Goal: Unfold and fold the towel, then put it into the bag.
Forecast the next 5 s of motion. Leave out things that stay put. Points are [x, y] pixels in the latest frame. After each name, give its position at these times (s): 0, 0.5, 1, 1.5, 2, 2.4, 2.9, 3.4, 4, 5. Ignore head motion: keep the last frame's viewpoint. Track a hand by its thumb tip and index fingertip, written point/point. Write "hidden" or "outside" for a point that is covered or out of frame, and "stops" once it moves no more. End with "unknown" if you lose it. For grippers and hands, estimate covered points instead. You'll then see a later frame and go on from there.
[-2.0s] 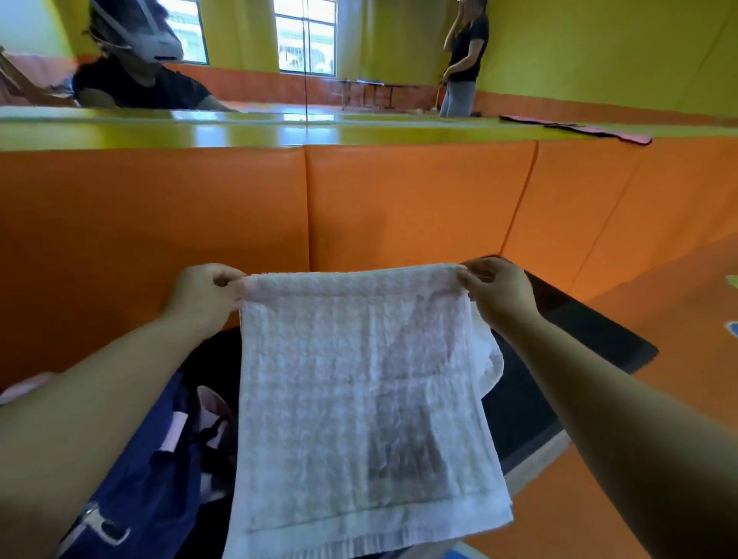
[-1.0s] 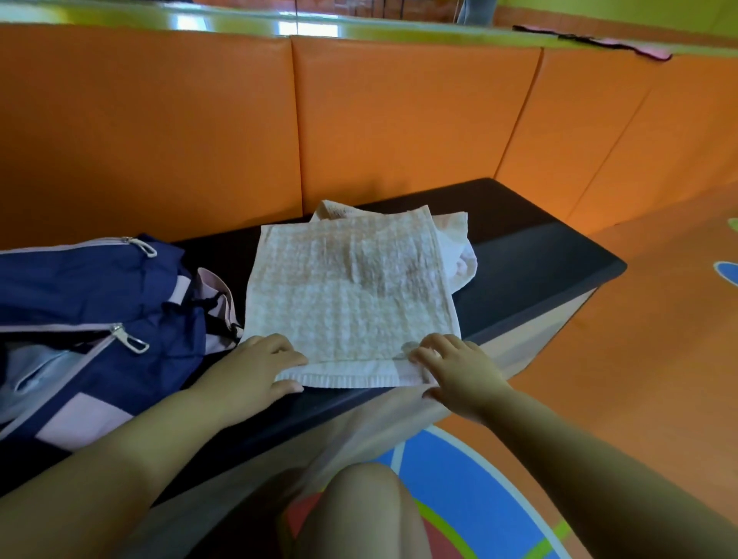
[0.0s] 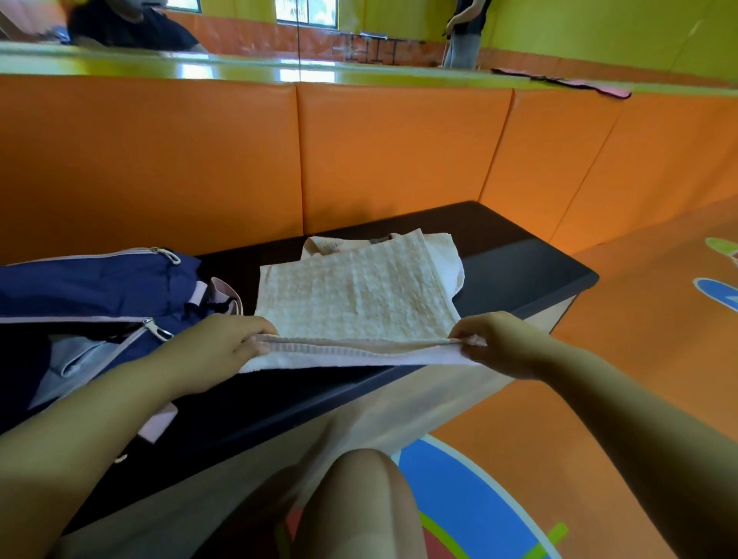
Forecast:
plain white textured towel: [357, 309] [350, 312] [350, 305] [351, 312] [349, 309] [348, 309] [349, 302] [352, 257] [357, 307] [342, 301]
left hand: [265, 343]/[280, 339] [261, 295]/[270, 287] [275, 271]/[272, 275] [282, 283]/[283, 270] [284, 298]/[275, 277] [280, 299]/[269, 284] [280, 284]/[260, 279] [257, 224]/[244, 227] [293, 244]/[285, 252] [306, 259]/[275, 216]
right hand: [461, 346]/[447, 344] [440, 278]/[441, 275] [411, 243]/[416, 241] [407, 254]/[411, 254] [399, 258]/[403, 252] [395, 265]/[403, 257] [403, 253]/[410, 248] [441, 223]/[456, 220] [406, 235]/[422, 229] [379, 227]/[369, 200]

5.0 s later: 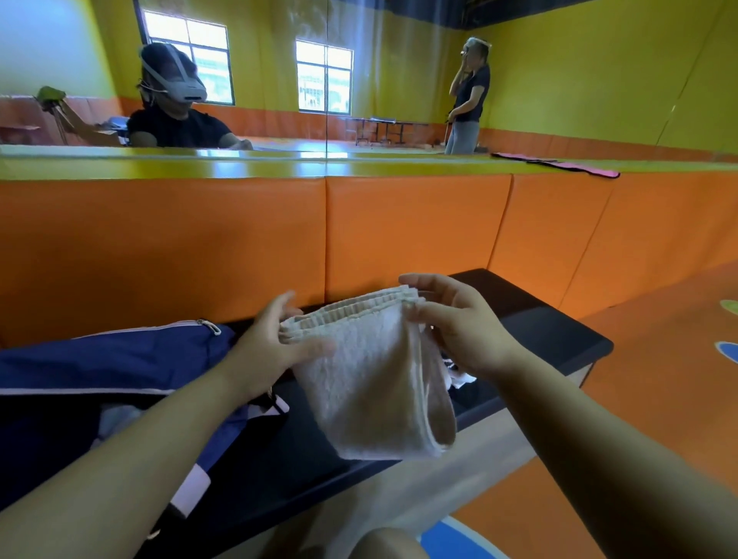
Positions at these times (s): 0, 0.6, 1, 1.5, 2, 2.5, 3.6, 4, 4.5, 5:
plain white textured towel: [371, 375] [350, 422] [330, 421] [334, 419] [329, 435] [327, 430] [310, 413] [140, 385] outside outside
navy duffel bag with pink trim: [86, 403] [86, 403] [86, 403] [86, 403] [86, 403] [86, 403] [86, 403] [86, 403] outside [18, 471]
left hand: [346, 340]/[313, 297] [328, 372]/[307, 355] [306, 384]/[294, 353] [328, 498]/[336, 434] [314, 475]/[316, 454] [292, 420]/[295, 420] [263, 433]/[269, 379] outside outside outside
right hand: [406, 309]/[396, 285] [397, 358]/[400, 337] [357, 430]/[351, 427] [369, 486]/[359, 420] [372, 479]/[360, 434] [354, 424]/[355, 412] [353, 436]/[348, 395] [220, 408]/[217, 352] [0, 467]/outside outside

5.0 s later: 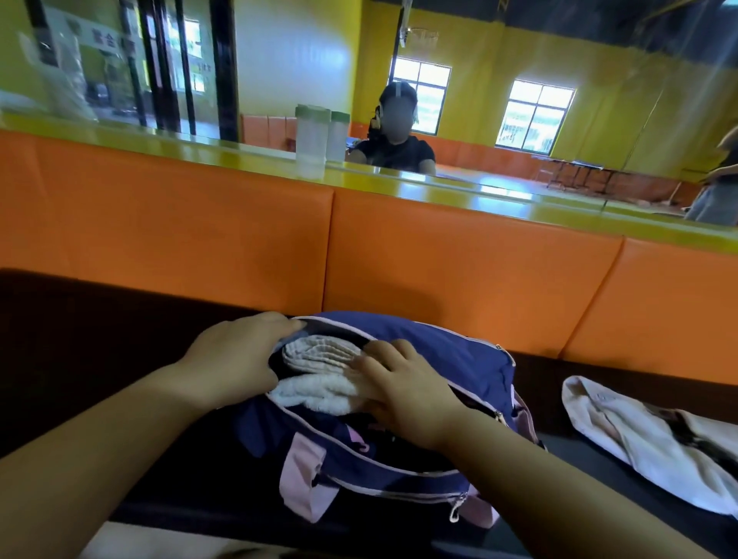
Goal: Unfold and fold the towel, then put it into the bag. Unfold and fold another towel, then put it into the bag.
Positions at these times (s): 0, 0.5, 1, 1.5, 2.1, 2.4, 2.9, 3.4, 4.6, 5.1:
plain white textured towel: [325, 375] [332, 377] [339, 407] [336, 411] [371, 434] stops
white towel with dark stripe: [666, 443] [666, 443] [666, 443] [666, 443] [666, 443] [666, 443] [666, 443] [680, 449] [681, 505] outside
navy duffel bag with pink trim: [375, 415] [377, 419] [380, 419] [382, 419] [423, 390] stops
left hand: [273, 364]/[311, 317] [282, 368]/[320, 316] [292, 382]/[335, 329] [307, 412]/[318, 352] [350, 397]/[354, 365] [455, 421]/[450, 408] [648, 468]/[636, 453] [662, 459]/[638, 432] [602, 446]/[569, 422] [627, 433]/[630, 420]
right hand: [369, 413]/[357, 367] [345, 386]/[339, 365] [320, 445]/[304, 410] [328, 451]/[314, 388] [410, 433]/[394, 401] [556, 459]/[545, 435] outside outside outside outside

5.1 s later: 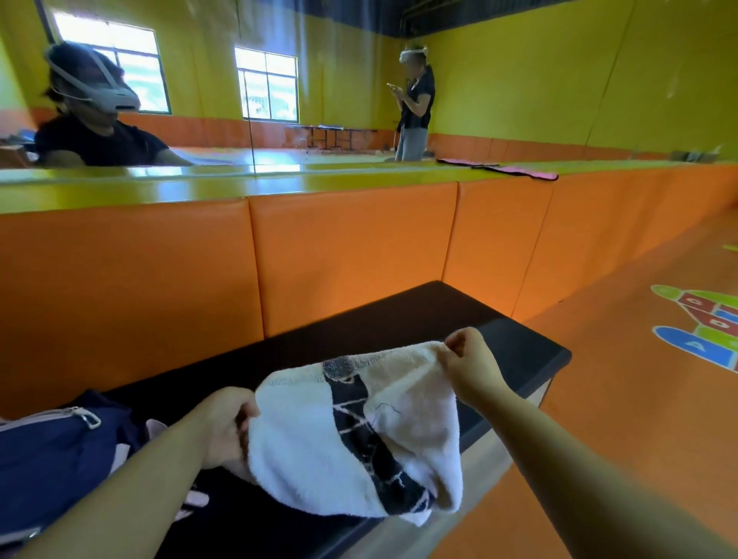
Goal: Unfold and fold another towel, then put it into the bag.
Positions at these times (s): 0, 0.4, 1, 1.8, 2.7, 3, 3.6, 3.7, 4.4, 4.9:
white towel with dark stripe: [357, 429] [336, 376] [309, 399] [288, 411] [314, 274] [316, 420] [324, 485] [328, 482] [332, 449] [332, 448]
left hand: [252, 424]/[242, 415] [179, 322]/[180, 323] [68, 251]/[67, 212] [30, 242]/[13, 191] [153, 232]/[142, 221] [179, 482]/[182, 476] [183, 504]/[192, 511] [195, 478]/[205, 480] [245, 399]/[247, 400] [245, 401]/[244, 400]
right hand: [442, 342]/[445, 341] [457, 263]/[458, 257] [479, 179]/[485, 155] [517, 212]/[507, 190] [464, 219]/[466, 213] [459, 425]/[445, 419] [464, 468]/[456, 472] [457, 447]/[448, 448] [406, 407]/[408, 397] [398, 409]/[407, 384]

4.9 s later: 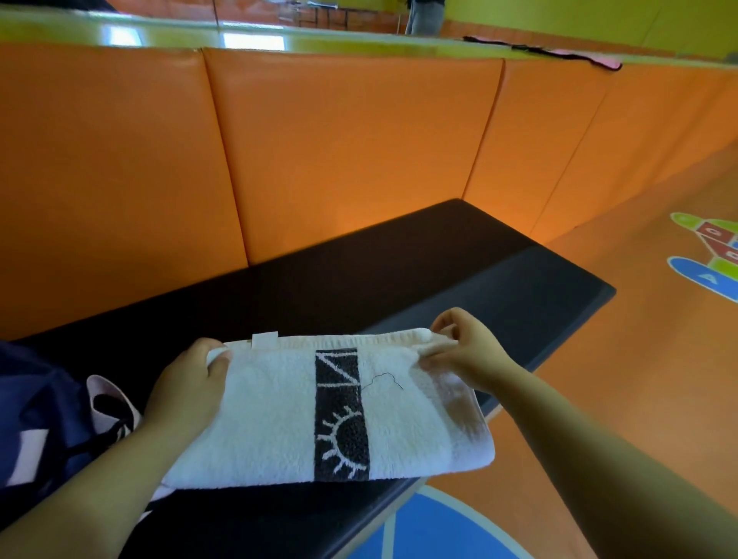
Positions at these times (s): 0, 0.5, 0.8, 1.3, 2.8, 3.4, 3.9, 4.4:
white towel with dark stripe: [339, 409] [339, 411] [340, 387] [335, 391] [344, 414] [339, 431] [334, 444] [320, 471]
left hand: [224, 350]/[224, 347] [223, 361]/[223, 349] [217, 322]/[215, 319] [275, 361]/[277, 332] outside/[316, 464] outside/[312, 501] outside/[303, 506] [248, 492]/[251, 453]
right hand: [422, 361]/[433, 331] [427, 363]/[442, 359] [435, 322]/[454, 326] [370, 399]/[379, 363] outside/[358, 465] outside/[375, 499] outside/[373, 497] [392, 483]/[375, 453]

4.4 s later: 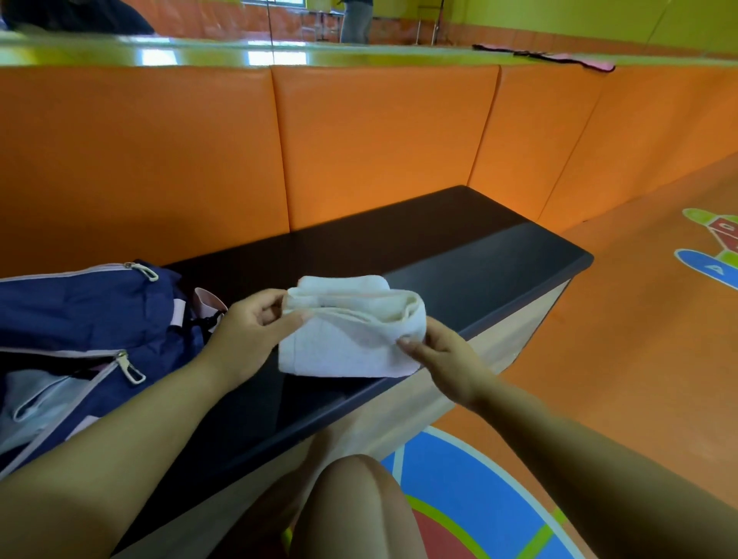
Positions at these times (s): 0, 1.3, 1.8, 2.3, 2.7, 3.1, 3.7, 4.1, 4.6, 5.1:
white towel with dark stripe: [352, 328] [343, 327] [347, 340] [350, 337] [352, 343] [345, 357] [252, 324] [74, 328] outside outside
navy duffel bag with pink trim: [81, 357] [81, 357] [81, 357] [81, 357] [81, 357] [81, 357] [81, 357] [35, 438] [38, 437] [54, 432]
left hand: [314, 316]/[314, 301] [329, 356]/[326, 330] [327, 355]/[320, 334] [328, 311]/[305, 321] [327, 337]/[317, 342] [325, 379]/[319, 340] [141, 378]/[143, 326] outside outside outside
right hand: [397, 334]/[387, 325] [367, 358]/[364, 320] [377, 358]/[371, 329] [368, 320]/[376, 302] [370, 340]/[378, 335] [369, 388]/[369, 325] [264, 361]/[267, 281] [97, 374]/[100, 287] [44, 395]/outside [22, 362]/outside

